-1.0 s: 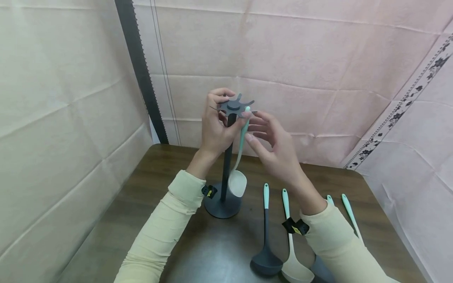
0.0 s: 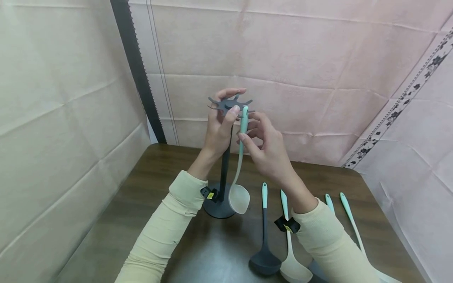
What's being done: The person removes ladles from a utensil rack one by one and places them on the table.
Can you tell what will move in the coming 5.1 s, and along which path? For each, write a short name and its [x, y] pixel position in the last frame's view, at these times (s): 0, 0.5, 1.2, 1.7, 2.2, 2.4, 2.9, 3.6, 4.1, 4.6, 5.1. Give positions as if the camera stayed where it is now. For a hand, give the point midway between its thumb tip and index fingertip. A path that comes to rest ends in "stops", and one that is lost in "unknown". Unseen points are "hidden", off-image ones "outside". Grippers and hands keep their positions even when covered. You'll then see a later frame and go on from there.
white ladle with mint green handle: [239, 165] [243, 166] [253, 166] [254, 166] [256, 167] [257, 169] [258, 174] [248, 187] [245, 195] [244, 202] [240, 211]
right hand: [239, 125] [241, 126] [249, 125] [250, 126] [256, 127] [258, 128] [263, 130] [254, 141] [251, 149] [248, 158] [242, 167]

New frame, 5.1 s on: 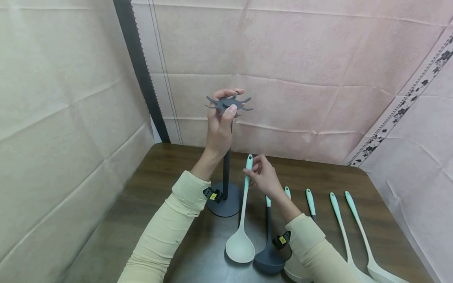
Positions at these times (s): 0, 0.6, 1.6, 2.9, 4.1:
white ladle with mint green handle: [243, 210] [242, 215] [244, 218] [244, 221] hidden
right hand: [246, 166] [245, 172] [246, 179] [247, 185] unknown

